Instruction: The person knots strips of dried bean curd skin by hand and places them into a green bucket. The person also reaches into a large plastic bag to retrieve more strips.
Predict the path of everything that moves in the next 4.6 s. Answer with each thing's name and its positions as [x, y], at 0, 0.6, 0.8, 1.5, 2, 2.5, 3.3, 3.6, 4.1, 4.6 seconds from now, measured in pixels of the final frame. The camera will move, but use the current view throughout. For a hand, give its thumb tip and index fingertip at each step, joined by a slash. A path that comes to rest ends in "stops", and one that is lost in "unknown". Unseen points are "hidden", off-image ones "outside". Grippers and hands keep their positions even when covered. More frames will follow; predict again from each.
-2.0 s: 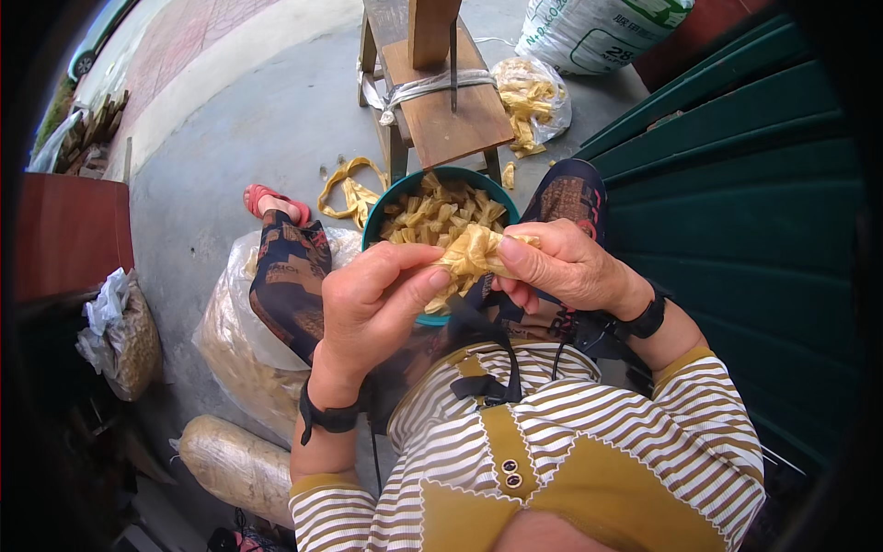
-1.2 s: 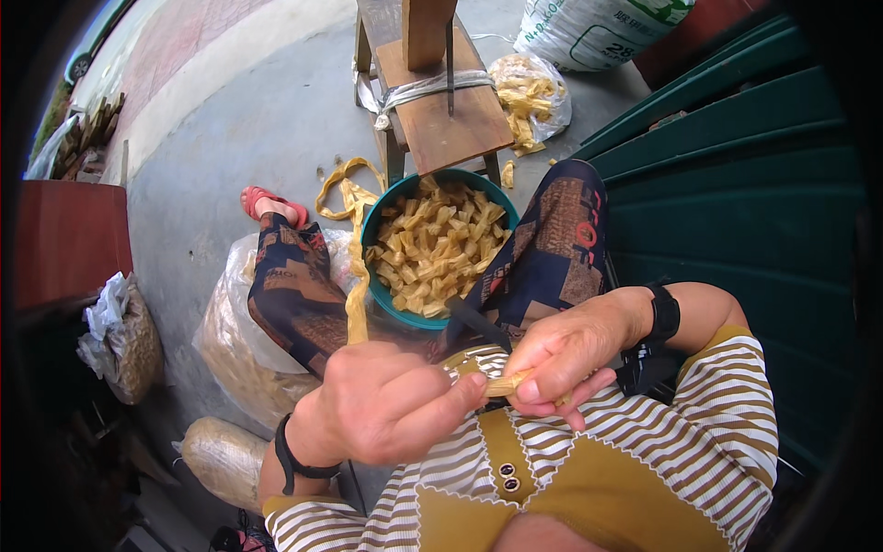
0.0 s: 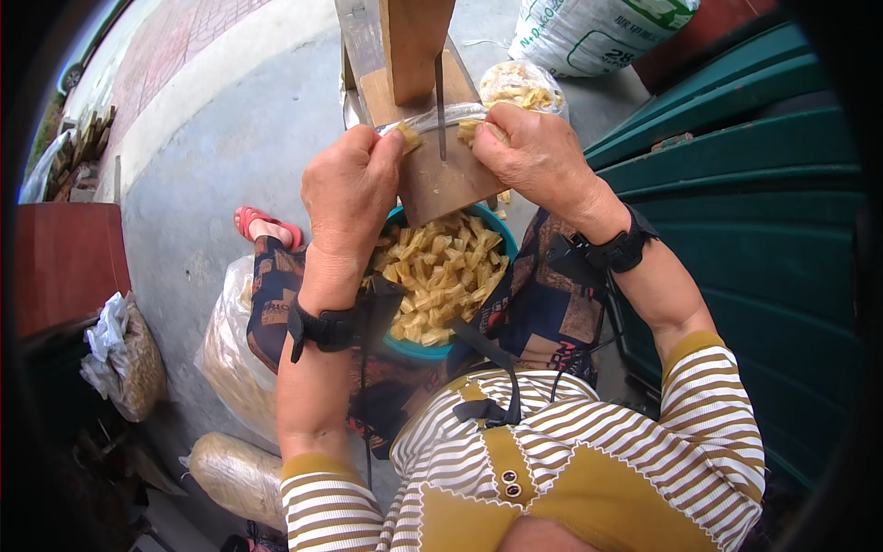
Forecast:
long bean curd skin strip: [406, 138] [456, 245] [471, 262] [461, 350] [455, 291] [440, 310] [478, 325] [523, 428] [467, 306] [458, 236]
left hand: [394, 137]/[376, 151] [428, 238]/[443, 270] [463, 286]/[470, 290] [462, 360]/[459, 327] [455, 308]/[447, 276] [443, 319]/[465, 319] [422, 348]/[427, 324] [449, 424]/[459, 415] [424, 311]/[418, 296] [437, 257]/[425, 247]
right hand: [480, 139]/[496, 133] [476, 277]/[460, 235] [500, 244]/[472, 240] [491, 302]/[477, 325] [471, 305]/[452, 276] [468, 288]/[448, 288] [509, 235]/[479, 325] [496, 420]/[505, 460] [467, 256]/[475, 334] [489, 237]/[495, 238]

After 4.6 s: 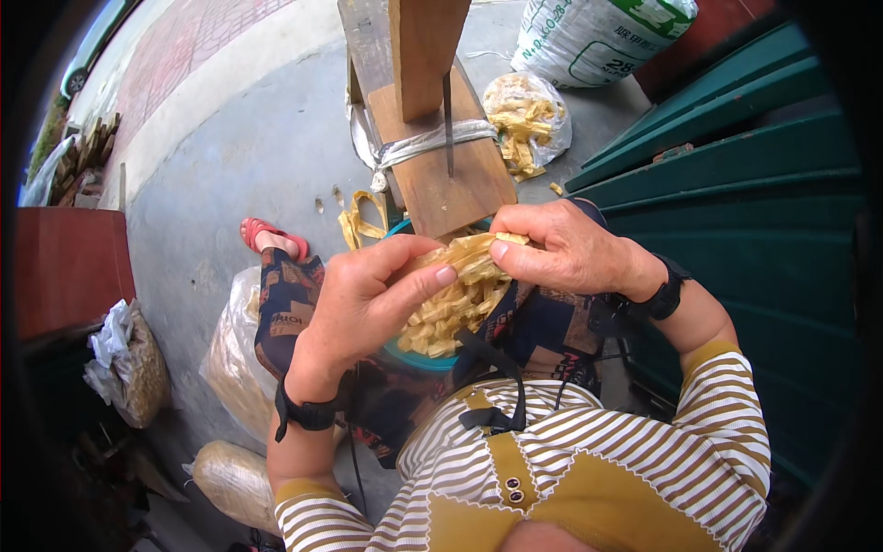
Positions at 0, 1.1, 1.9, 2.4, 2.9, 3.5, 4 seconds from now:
long bean curd skin strip: [466, 251] [394, 271] [431, 367] [361, 340] [398, 313] [432, 336] [516, 328]
bean curd skin knot: hidden [478, 255] [490, 345] [496, 398] [468, 325] hidden hidden
left hand: [447, 272]/[434, 262] [446, 276]/[439, 255] [416, 363]/[423, 373] [370, 352]/[385, 331] [427, 330]/[427, 316] [453, 350]/[444, 329] [442, 409]/[455, 385]
right hand: [497, 251]/[502, 252] [509, 257]/[441, 218] outside [526, 402]/[480, 420] [492, 292]/[453, 324] [451, 344]/[431, 314] [607, 224]/[571, 244]

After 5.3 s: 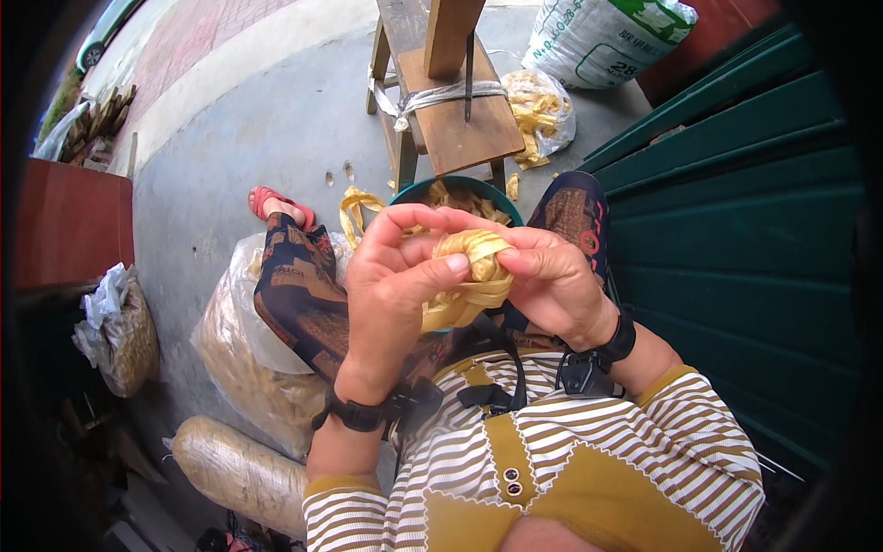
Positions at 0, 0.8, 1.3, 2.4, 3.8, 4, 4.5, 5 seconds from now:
long bean curd skin strip: [472, 273] [490, 279] [476, 272] [471, 150] [503, 268] [497, 274] [462, 224] [442, 302]
left hand: [461, 256]/[442, 209] [446, 292]/[438, 246] [493, 305]/[487, 251] [444, 157]/[435, 156] [431, 259]/[429, 248] [462, 272]/[448, 244] [447, 254]/[433, 236] [444, 305]/[474, 309]
right hand: [501, 256]/[449, 234] [536, 256]/[520, 290] [511, 271]/[507, 307] [505, 140]/[505, 156] [528, 242]/[513, 254] [513, 222]/[486, 226] [495, 231]/[467, 190] [472, 302]/[421, 279]

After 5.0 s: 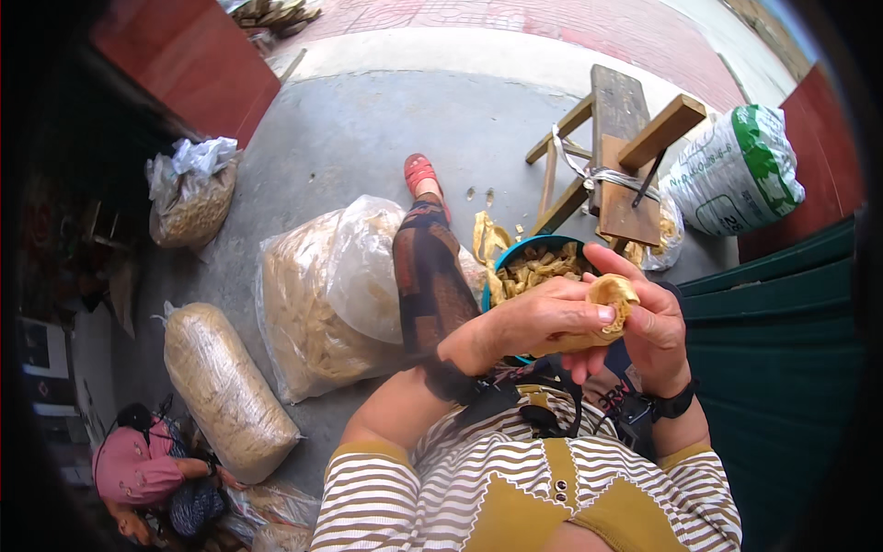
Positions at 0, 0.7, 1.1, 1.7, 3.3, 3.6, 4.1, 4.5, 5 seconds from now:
long bean curd skin strip: [607, 304] [620, 277] [651, 333] [616, 282] [615, 307] [622, 284] [637, 210] [620, 199] [675, 255]
left hand: [611, 304]/[613, 323] [588, 276]/[592, 260] [616, 329]/[632, 310] [581, 305]/[581, 290] [592, 301]/[570, 314] [604, 269]/[585, 286] [626, 204]/[612, 209] [616, 191]/[600, 208] [607, 294]/[606, 294]
right hand: [635, 305]/[601, 284] [669, 252]/[627, 286] [638, 310]/[612, 350] [656, 269]/[633, 288] [635, 273]/[597, 328] [638, 269]/[613, 295] [655, 218]/[647, 229] [654, 228]/[655, 235] [723, 239]/[699, 239]

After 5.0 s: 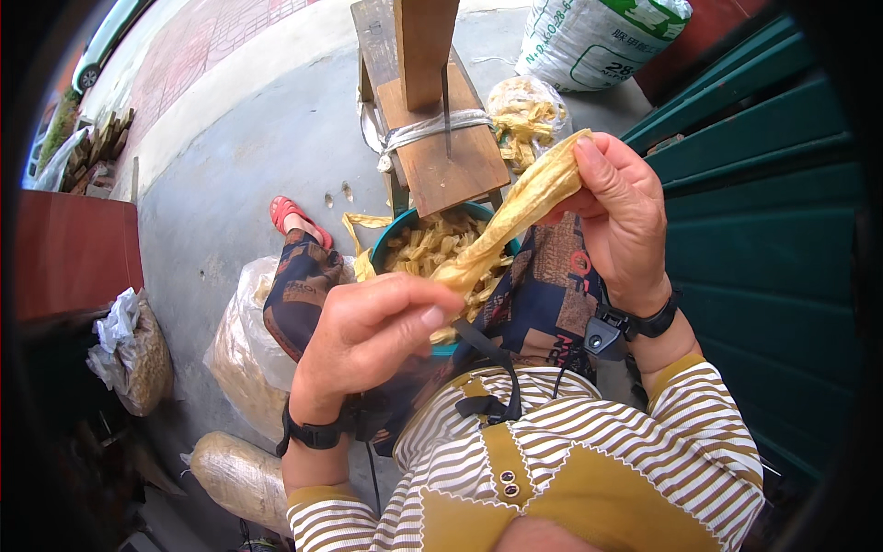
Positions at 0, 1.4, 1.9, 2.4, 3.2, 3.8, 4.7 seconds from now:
long bean curd skin strip: [513, 214] [465, 316] [454, 288] [485, 315] [455, 204] [464, 182] [454, 341]
left hand: [439, 317]/[446, 307] [443, 288]/[457, 294] [477, 322]/[473, 286] [453, 327]/[449, 303] [422, 204]/[415, 205] [459, 208]/[454, 202] [459, 350]/[471, 322]
right hand: [585, 148]/[545, 167] [491, 323]/[440, 302] [474, 301]/[481, 314] [515, 236]/[496, 301] [482, 208]/[480, 209] [473, 187]/[462, 181] [487, 285]/[469, 301]

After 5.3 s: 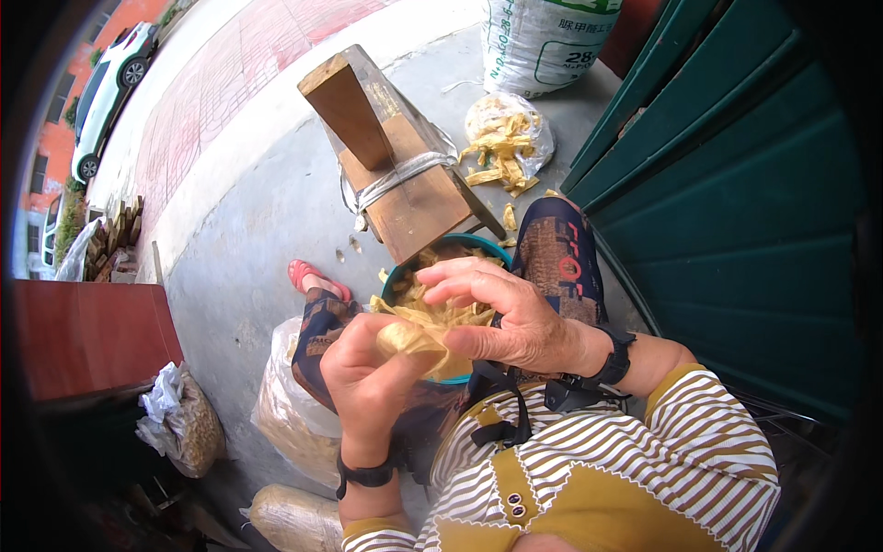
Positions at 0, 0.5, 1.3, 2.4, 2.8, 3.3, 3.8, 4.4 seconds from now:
long bean curd skin strip: [418, 345] [433, 315] [436, 336] [451, 355] [451, 348] [411, 181] [401, 254] [429, 373]
left hand: [426, 350]/[414, 331] [422, 314]/[420, 288] [410, 364]/[403, 338] [421, 362]/[419, 351] [432, 349]/[423, 345] [388, 193]/[383, 203] [402, 290]/[397, 252] [406, 332]/[424, 313]
right hand: [444, 341]/[435, 304] [455, 306]/[420, 303] [466, 291]/[480, 327] [438, 322]/[464, 382] [479, 351]/[506, 343] [436, 175]/[449, 177] [419, 215]/[413, 225] [444, 350]/[423, 351]

